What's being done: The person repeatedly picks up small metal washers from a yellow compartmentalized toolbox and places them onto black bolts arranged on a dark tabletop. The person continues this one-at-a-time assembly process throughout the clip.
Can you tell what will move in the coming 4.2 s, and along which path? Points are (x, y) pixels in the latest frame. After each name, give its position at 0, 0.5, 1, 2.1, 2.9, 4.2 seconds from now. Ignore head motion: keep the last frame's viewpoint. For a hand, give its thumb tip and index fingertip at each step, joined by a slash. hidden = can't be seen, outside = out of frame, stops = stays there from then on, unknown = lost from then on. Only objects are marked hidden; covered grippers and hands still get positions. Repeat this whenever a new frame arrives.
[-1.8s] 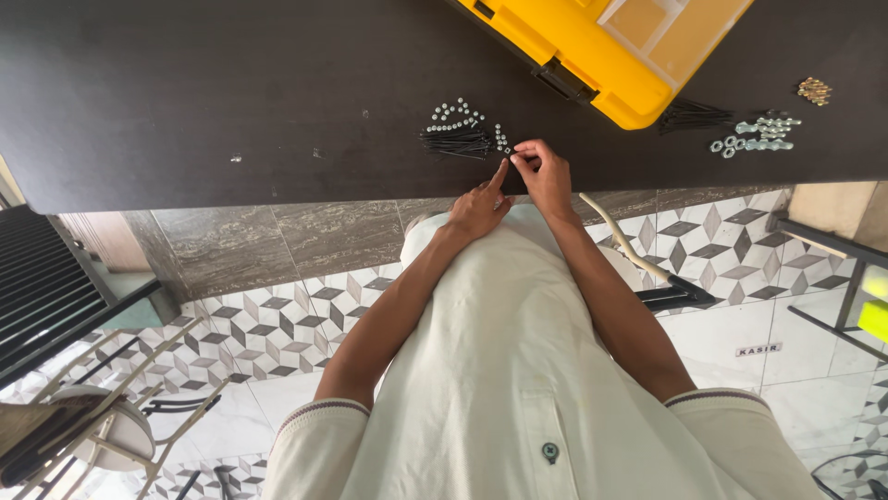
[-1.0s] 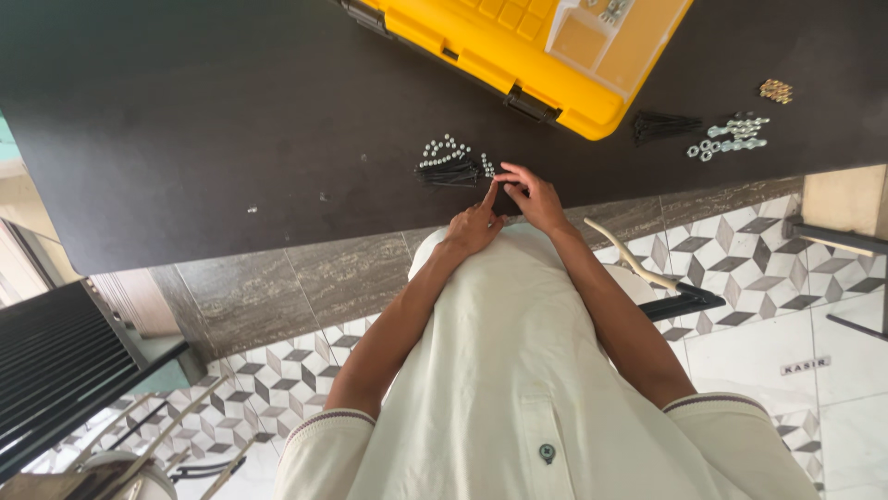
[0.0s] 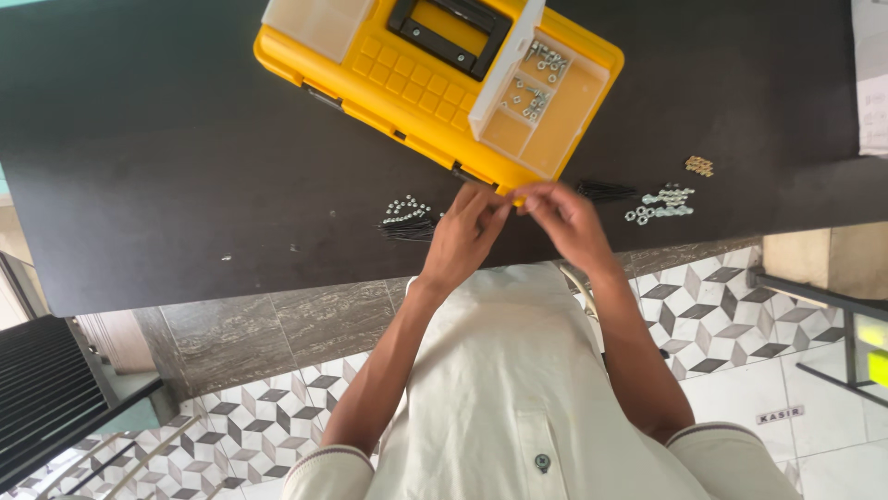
left hand: (505, 213)/(503, 204) (546, 133)/(545, 92) (546, 132)/(543, 125) (554, 128)/(548, 115) (556, 124)/(548, 118) (554, 114)/(555, 111)
right hand: (531, 198)/(519, 190) (577, 147)/(576, 125) (583, 146)/(576, 131) (587, 146)/(577, 139) stops

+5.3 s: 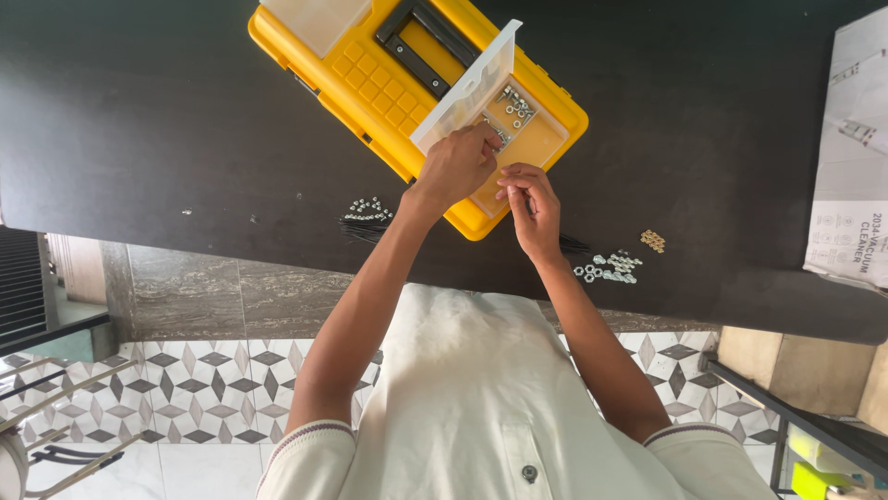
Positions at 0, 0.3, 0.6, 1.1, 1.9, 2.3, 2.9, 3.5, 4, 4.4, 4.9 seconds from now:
small silver nut: hidden (497, 148) (497, 157) (459, 260) (397, 271) (402, 252) (405, 247) (397, 245) (399, 241) hidden hidden
left hand: (488, 156)/(493, 143) (492, 158)/(494, 141) (495, 158)/(496, 141) (453, 266)/(456, 254) (391, 277)/(391, 263) (389, 285)/(397, 262) (388, 285)/(397, 255) (389, 284)/(399, 251) (398, 281)/(403, 250) (394, 234)/(395, 219) (503, 167)/(513, 141)
right hand: (511, 185)/(502, 183) (511, 184)/(502, 182) (508, 186)/(500, 181) (465, 266)/(464, 256) (402, 273)/(407, 269) (402, 255)/(410, 253) (405, 254)/(415, 252) (403, 260)/(401, 249) (406, 259)/(407, 246) (434, 252)/(434, 246) (533, 133)/(534, 114)

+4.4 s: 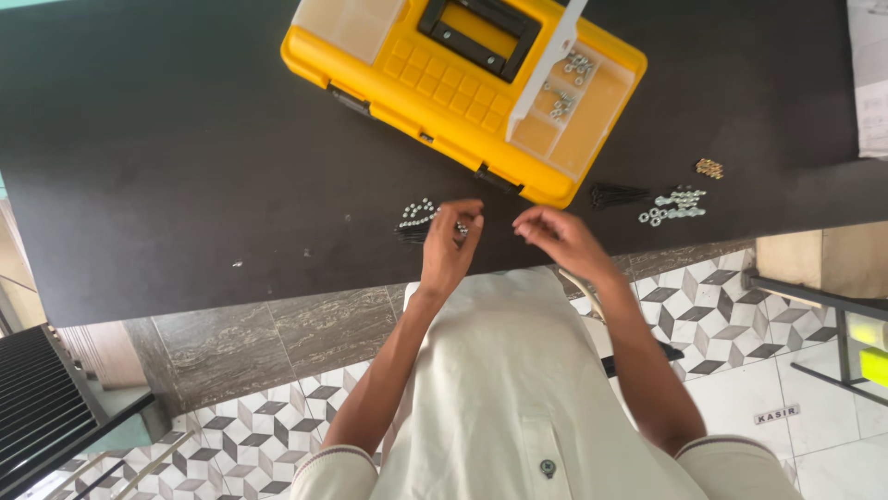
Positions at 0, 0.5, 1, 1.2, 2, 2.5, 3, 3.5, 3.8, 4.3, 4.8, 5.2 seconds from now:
small silver nut: hidden hidden hidden hidden (610, 68) (598, 212) (496, 267) (481, 258) (476, 252) (470, 239) stops
left hand: (481, 223)/(477, 208) (590, 126)/(600, 98) (584, 123)/(558, 84) (586, 122)/(560, 84) (588, 127)/(564, 84) (591, 208)/(586, 201) (495, 266)/(493, 268) (478, 255)/(478, 255) (476, 261)/(471, 253) (472, 265)/(468, 248) (472, 268)/(467, 239) (472, 267)/(466, 237)
right hand: (524, 231)/(518, 226) (622, 83)/(620, 64) (609, 76)/(598, 60) (608, 76)/(600, 60) (606, 79)/(610, 71) (600, 222)/(597, 215) (502, 271)/(504, 262) (484, 262)/(485, 252) (479, 257)/(479, 248) (476, 248)/(478, 236) stops

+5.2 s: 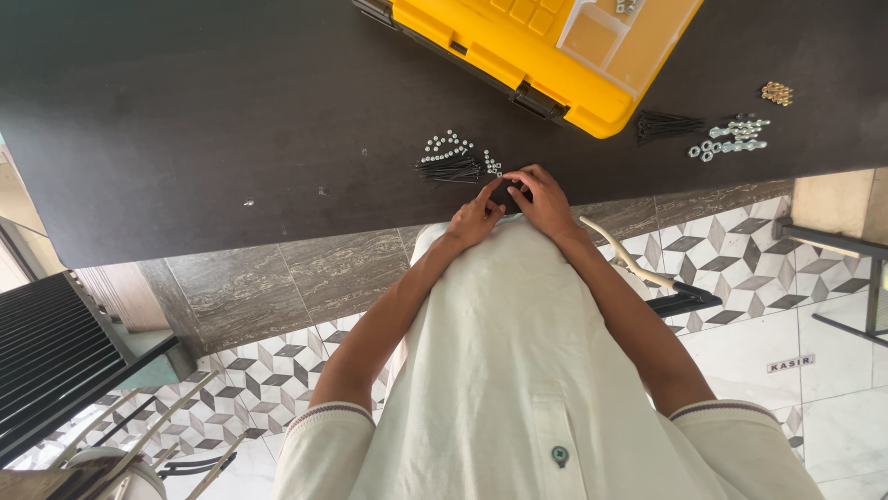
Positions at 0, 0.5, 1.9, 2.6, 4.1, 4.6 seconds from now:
small silver nut: hidden hidden hidden hidden (615, 168) (543, 224)
left hand: (503, 210)/(497, 178) (502, 210)/(497, 176) (647, 83)/(657, 21) (660, 52)/(658, 5) (615, 171)/(610, 159) (542, 230)/(534, 222)
right hand: (509, 192)/(505, 178) (511, 191)/(507, 177) outside outside (622, 177)/(621, 168) (547, 229)/(548, 219)

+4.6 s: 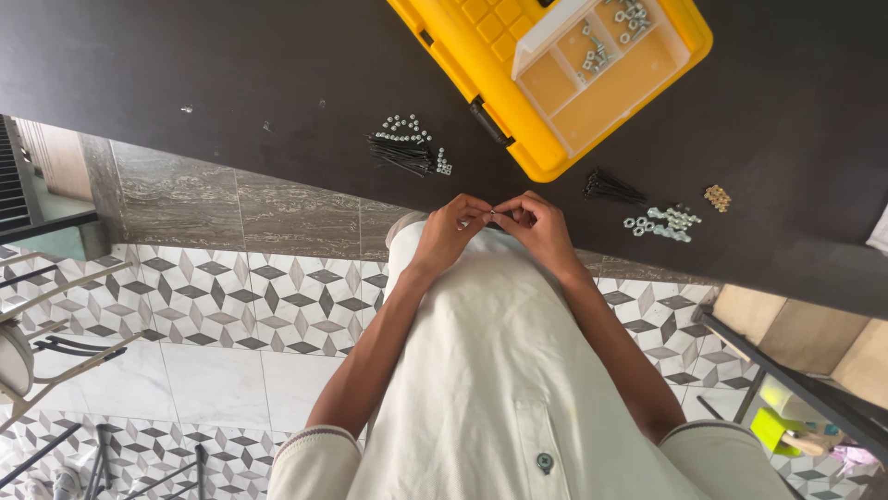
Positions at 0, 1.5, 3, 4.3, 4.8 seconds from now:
small silver nut: (491, 212) (466, 157) hidden hidden hidden
left hand: (488, 217)/(484, 208) (459, 211)/(459, 175) (487, 176)/(493, 162) (649, 58)/(631, 26) (653, 62)/(620, 65)
right hand: (493, 218)/(497, 209) (468, 159)/(471, 156) (515, 196)/(510, 187) (668, 21)/(676, 19) (662, 18)/(673, 6)

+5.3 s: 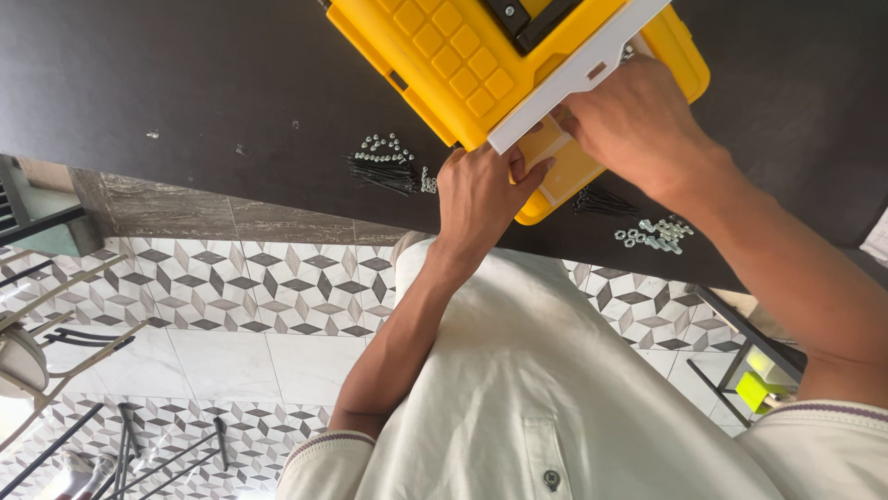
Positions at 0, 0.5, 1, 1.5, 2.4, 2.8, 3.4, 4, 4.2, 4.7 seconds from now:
small silver nut: hidden (565, 137) (569, 142) (514, 286) (412, 266) (417, 255) (415, 254) (416, 246) (431, 225) (437, 205)
left hand: (550, 163)/(513, 180) (550, 167)/(511, 183) (550, 173)/(532, 140) (516, 278)/(520, 266) (403, 262)/(410, 259) (410, 256)/(409, 249) (407, 261)/(407, 254) (408, 254)/(407, 248) (410, 250)/(411, 240) (413, 234)/(413, 194)
right hand: (563, 118)/(575, 102) (583, 139)/(570, 128) (581, 148)/(577, 132) (518, 290)/(520, 278) (410, 278)/(415, 266) (424, 257)/(417, 255) (422, 256)/(419, 250) (423, 248)/(423, 241) (431, 230)/(436, 222) (436, 208)/(441, 204)

